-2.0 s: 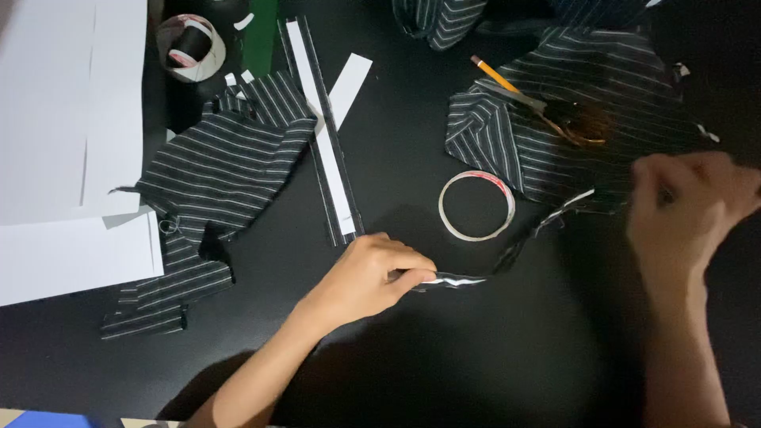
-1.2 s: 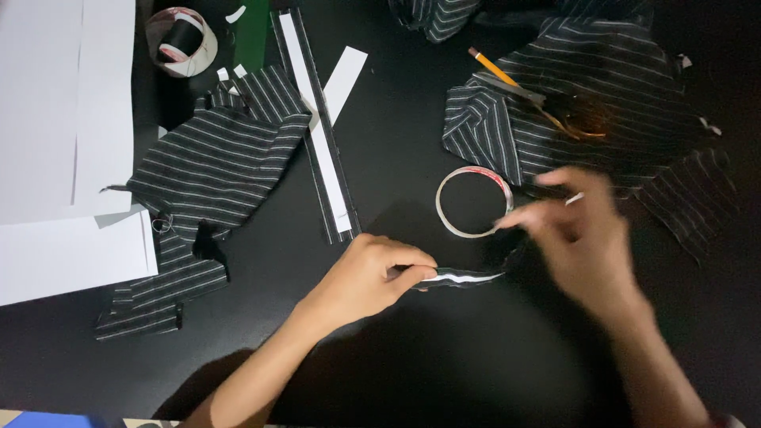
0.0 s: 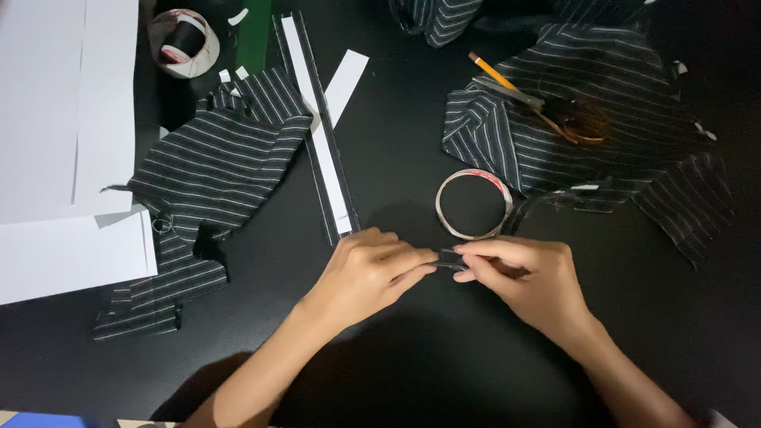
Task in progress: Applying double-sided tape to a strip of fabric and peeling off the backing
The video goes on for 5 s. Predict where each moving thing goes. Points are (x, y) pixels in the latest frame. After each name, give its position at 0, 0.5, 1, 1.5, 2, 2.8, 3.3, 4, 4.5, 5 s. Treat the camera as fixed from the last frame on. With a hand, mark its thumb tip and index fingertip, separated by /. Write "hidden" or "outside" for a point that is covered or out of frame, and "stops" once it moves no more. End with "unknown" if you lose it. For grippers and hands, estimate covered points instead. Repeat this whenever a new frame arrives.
narrow pinstriped fabric strip with white center: (455, 260) (458, 262) (457, 259) (466, 268) (462, 262) (492, 238) (470, 240) (482, 239) (467, 213) (464, 193)
left hand: (430, 260)/(438, 262) (442, 269)/(444, 265) (438, 258)/(447, 264) (437, 264)/(440, 271) (432, 262)/(435, 269) (439, 277)/(438, 274) (439, 260)/(440, 273) (430, 250)/(426, 254) (401, 226)/(399, 231) (385, 212)/(383, 209)
right hand: (469, 259)/(457, 248) (471, 255)/(466, 244) (472, 253)/(464, 244) (484, 265)/(465, 259) (483, 267)/(467, 260) (469, 276)/(449, 285) (455, 273)/(445, 272) (548, 273)/(556, 281) unknown

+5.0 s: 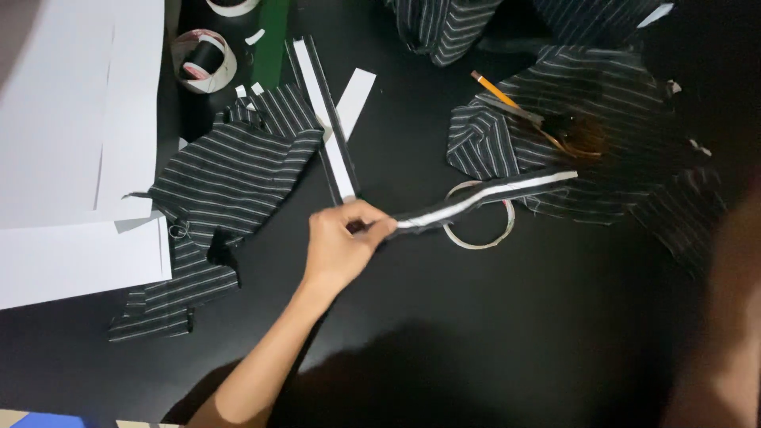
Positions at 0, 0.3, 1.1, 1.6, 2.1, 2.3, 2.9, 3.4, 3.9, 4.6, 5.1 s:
narrow pinstriped fabric strip with white center: (466, 206) (475, 236) (463, 219) (464, 217) (465, 200) (470, 179) (466, 152) (461, 146) (469, 152) (459, 151) (468, 142)
left hand: (390, 223)/(389, 220) (427, 249)/(426, 243) (414, 238)/(410, 232) (427, 224)/(425, 220) (420, 201)/(420, 196) (424, 176)/(423, 173) (434, 150)/(435, 140) (435, 141)/(439, 136) (433, 146)/(438, 141) (423, 145)/(431, 135) (387, 116)/(401, 118)
right hand: (716, 174)/(712, 171) (464, 261)/(458, 260) (461, 247)/(455, 247) (472, 229)/(469, 229) (487, 203)/(487, 195) (491, 169)/(491, 164) (467, 148)/(470, 151) (466, 136)/(468, 140) (465, 121)/(466, 124) (459, 153)/(463, 163) (474, 146)/(476, 158)

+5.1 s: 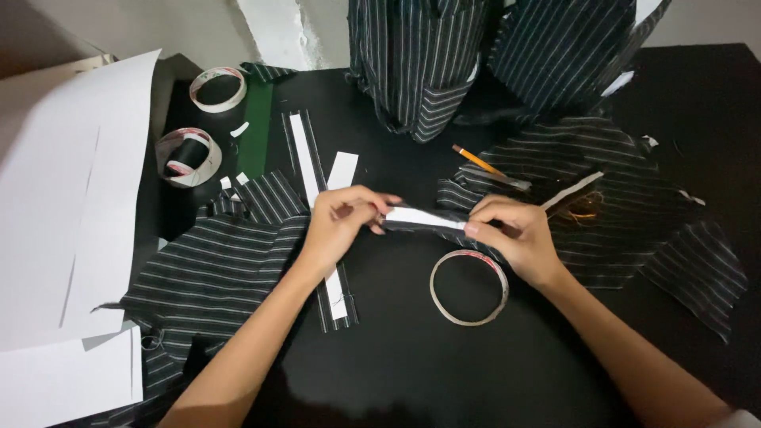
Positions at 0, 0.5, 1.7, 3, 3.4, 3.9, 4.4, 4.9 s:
narrow pinstriped fabric strip with white center: (459, 225) (446, 246) (446, 250) (447, 243) (474, 241) (473, 239) (483, 236) (493, 254)
sewing needle: hidden hidden hidden hidden hidden (432, 224) (432, 216) (545, 147)
left hand: (378, 207)/(392, 208) (416, 228)/(419, 235) (422, 253)/(428, 251) (417, 242)/(423, 246) (424, 243)/(426, 252) (424, 231)/(436, 236) (423, 234)/(434, 236) (436, 243)/(443, 245)
right hand: (465, 227)/(469, 238) (449, 250)/(449, 258) (448, 248)/(450, 259) (450, 241)/(453, 253) (447, 237)/(449, 249) (442, 235)/(445, 244) (454, 228)/(461, 224) (550, 153)/(530, 161)

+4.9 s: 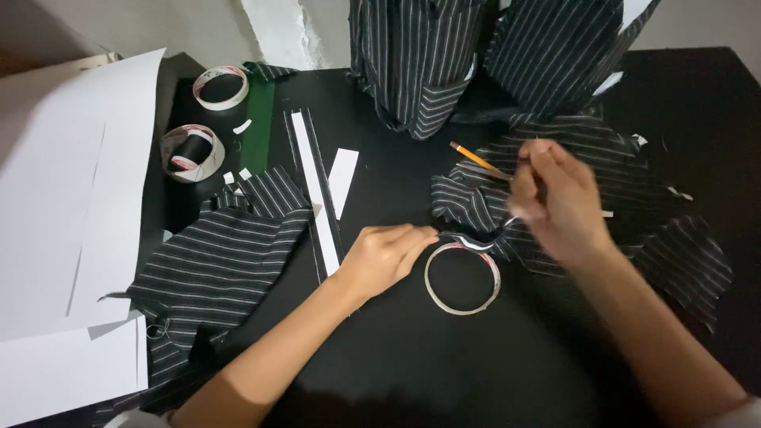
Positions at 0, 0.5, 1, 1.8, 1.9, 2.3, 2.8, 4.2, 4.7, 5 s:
narrow pinstriped fabric strip with white center: (487, 245) (486, 248) (487, 246) (486, 246) (484, 247) (449, 237) (453, 243) (455, 215) (457, 205) (453, 199)
sewing needle: (537, 141) hidden hidden hidden hidden (437, 214) (444, 232) hidden hidden hidden
left hand: (433, 235)/(440, 236) (434, 239)/(439, 241) (432, 240)/(432, 241) (431, 242)/(431, 238) (430, 240)/(433, 237) (429, 235)/(436, 237) (429, 239)/(434, 240) (421, 226)/(432, 220) (409, 214)/(419, 223) (421, 239)/(416, 197)
right hand: (542, 147)/(523, 155) (474, 220)/(461, 215) (585, 141)/(571, 134) (511, 207)/(479, 188) (483, 207)/(479, 201) (460, 209)/(452, 215) (460, 231)/(462, 230) (464, 209)/(452, 209) (470, 199)/(463, 195) (470, 197)/(461, 198)

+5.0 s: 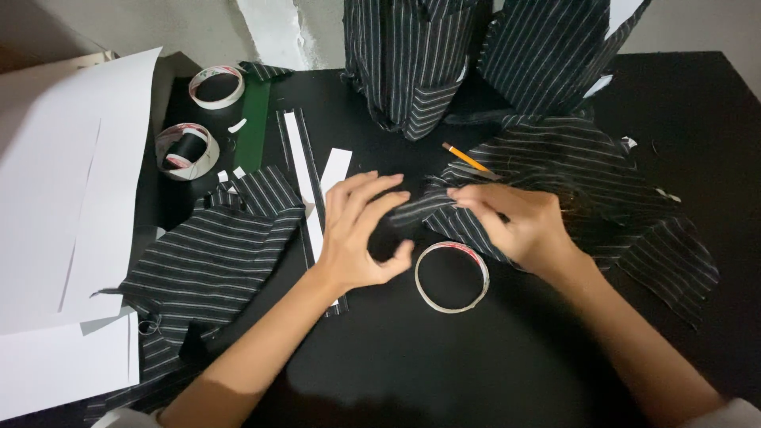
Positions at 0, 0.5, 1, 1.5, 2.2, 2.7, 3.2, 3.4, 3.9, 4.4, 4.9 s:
narrow pinstriped fabric strip with white center: (445, 199) (434, 219) (429, 223) (430, 228) (436, 226) (452, 197) (494, 222) (473, 213) (472, 210) (475, 205) (442, 225)
left hand: (413, 239)/(408, 197) (408, 222)/(418, 218) (406, 225)/(415, 226) (406, 228)/(417, 229) (410, 224)/(416, 229) (407, 222)/(408, 224) (408, 229)/(408, 222) (402, 219)/(402, 210) (396, 210)/(397, 206) (403, 214)/(404, 206) (410, 224)/(415, 214)
right hand: (461, 198)/(452, 198) (449, 211)/(439, 213) (450, 220)/(431, 218) (455, 225)/(432, 224) (442, 223)/(437, 217) (423, 228)/(419, 212) (411, 258)/(413, 262) (408, 286)/(416, 296) (690, 126)/(687, 131) (677, 97)/(668, 71) (438, 217)/(434, 217)

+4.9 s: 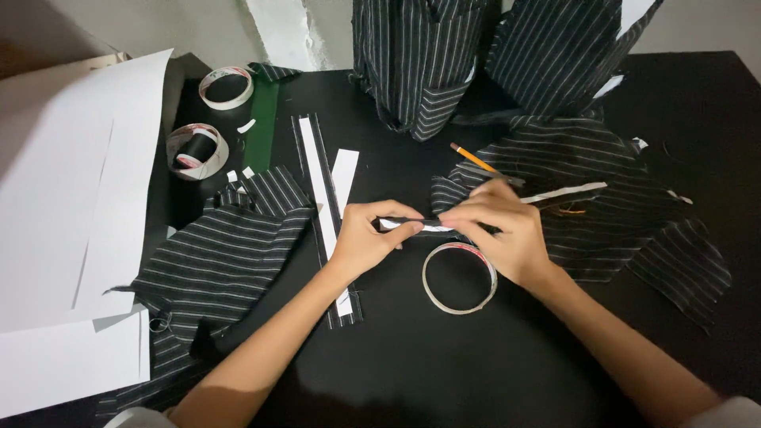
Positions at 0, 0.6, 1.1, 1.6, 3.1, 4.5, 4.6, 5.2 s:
narrow pinstriped fabric strip with white center: (449, 227) (439, 229) (445, 233) (448, 229) (463, 235) (478, 227) (481, 242) (493, 231)
left hand: (417, 226)/(422, 216) (420, 223)/(429, 222) (424, 228)/(427, 237) (421, 230)/(423, 234) (436, 237)/(442, 244) (425, 236)/(434, 234) (427, 234)/(436, 234) (419, 229)/(428, 227)
right hand: (446, 219)/(442, 219) (440, 230)/(440, 239) (447, 224)/(454, 237) (452, 222)/(463, 237) (442, 219)/(447, 233) (442, 221)/(449, 224) (461, 203)/(460, 213) unknown

